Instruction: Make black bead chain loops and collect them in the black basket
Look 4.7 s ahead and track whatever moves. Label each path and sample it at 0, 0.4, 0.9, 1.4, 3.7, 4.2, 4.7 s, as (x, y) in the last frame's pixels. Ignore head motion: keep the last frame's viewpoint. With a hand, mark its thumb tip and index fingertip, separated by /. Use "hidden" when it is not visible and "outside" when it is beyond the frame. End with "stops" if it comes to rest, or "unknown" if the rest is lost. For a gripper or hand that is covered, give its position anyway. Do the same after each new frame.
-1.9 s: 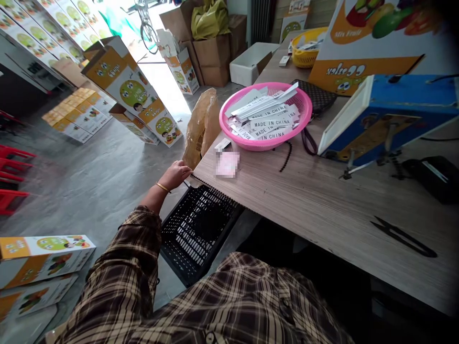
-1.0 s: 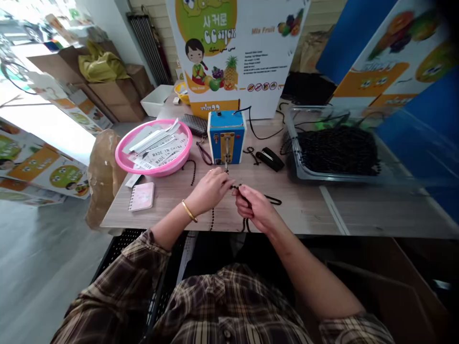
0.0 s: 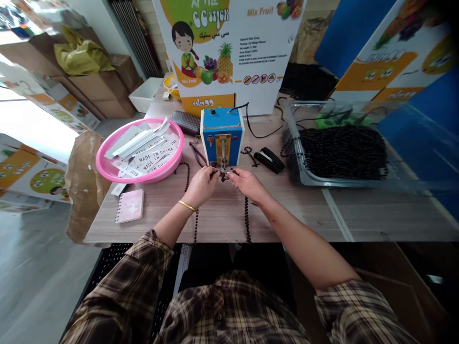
long black bead chain: (221, 173) (197, 221) (233, 210) (282, 239) (72, 269) (97, 243) (210, 228)
left hand: (218, 173)/(219, 174) (209, 181)/(209, 185) (234, 211)/(241, 204) (274, 250)/(279, 235) (75, 259)/(81, 257) (83, 241)/(90, 239) (200, 224)/(200, 225)
right hand: (228, 172)/(227, 179) (406, 19)/(372, 57) (283, 184)/(271, 184) (285, 240)/(279, 248) unknown

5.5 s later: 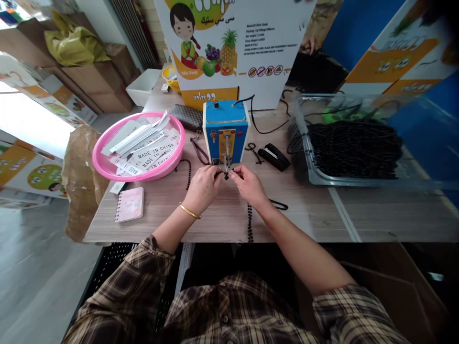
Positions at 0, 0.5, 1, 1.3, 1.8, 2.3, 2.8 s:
long black bead chain: (225, 173) (209, 173) (227, 208) (252, 221) (300, 246) (299, 244) (294, 241)
left hand: (221, 175)/(222, 174) (214, 172)/(214, 174) (226, 207)/(228, 213) (252, 216)/(256, 206) (263, 259)/(259, 257) (266, 251)/(257, 249) (255, 247)/(247, 244)
right hand: (230, 172)/(232, 175) (248, 159)/(253, 168) unknown

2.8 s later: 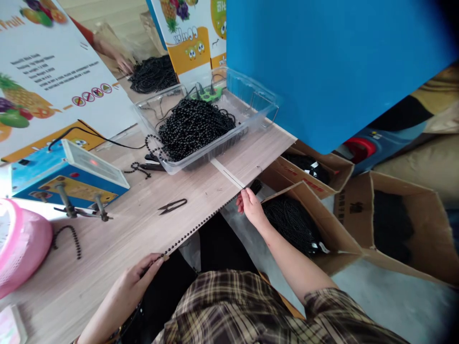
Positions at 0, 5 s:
long black bead chain: (201, 226) outside
left hand: (164, 262)/(166, 261) outside

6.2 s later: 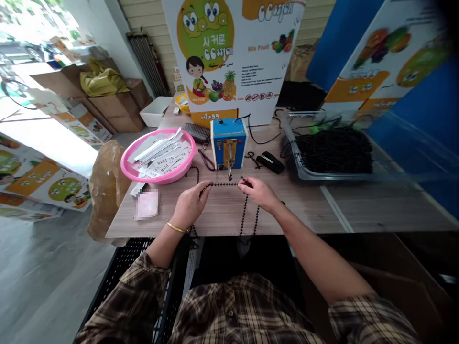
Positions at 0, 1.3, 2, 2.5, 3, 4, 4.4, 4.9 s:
long black bead chain: (225, 184) (220, 177) (186, 203) (146, 234) (102, 262) (134, 277) (135, 277) (122, 276)
right hand: (238, 187)/(239, 188) (233, 172)/(236, 176) outside (160, 233)/(150, 229) (63, 251)/(69, 261) (122, 234)/(119, 246) (133, 236)/(126, 242) (127, 237)/(123, 247)

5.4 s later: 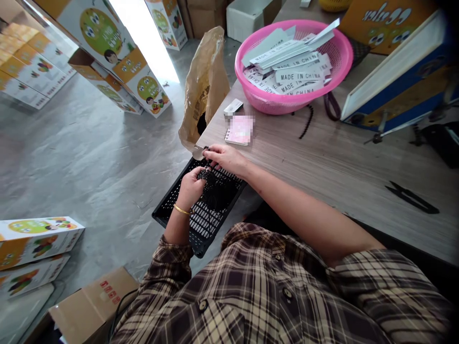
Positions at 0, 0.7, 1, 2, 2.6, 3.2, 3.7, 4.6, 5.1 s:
long black bead chain: (212, 183) (208, 174) (207, 182) (216, 191) (207, 185) (210, 183) (210, 186) (206, 178) (212, 179)
left hand: (208, 176)/(211, 175) (204, 169)/(212, 173) (207, 166)/(214, 168) unknown
right hand: (207, 154)/(206, 159) (216, 161)/(215, 157) (211, 182)/(204, 176) (214, 161)/(210, 168) (212, 176)/(211, 174) (217, 185)/(214, 182) (229, 155)/(223, 161) (226, 170)/(220, 178) (241, 165)/(235, 172)

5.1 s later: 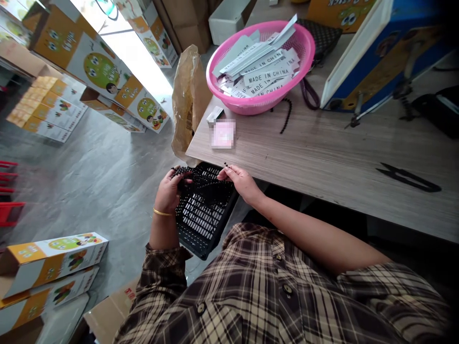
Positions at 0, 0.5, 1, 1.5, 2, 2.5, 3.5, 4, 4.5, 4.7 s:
long black bead chain: (201, 184) (204, 184) (203, 188) (214, 193) (200, 188) (199, 187) (212, 195) (216, 196) (213, 191) (210, 190)
left hand: (186, 174)/(185, 167) (194, 180)/(192, 167) (179, 165)/(175, 163) (193, 196)/(190, 201) (171, 175)/(173, 168) (149, 155)/(154, 149) (199, 189)/(203, 189) (208, 187)/(211, 190) (212, 198)/(213, 187) (213, 194)/(210, 188)
right hand: (225, 168)/(221, 175) (222, 181)/(218, 185) (225, 187)/(220, 191) (245, 186)/(241, 191) (233, 189)/(230, 192) (204, 186)/(194, 190) (217, 181)/(205, 184) (221, 180)/(225, 188) (226, 169)/(224, 176) (217, 185)/(216, 191)

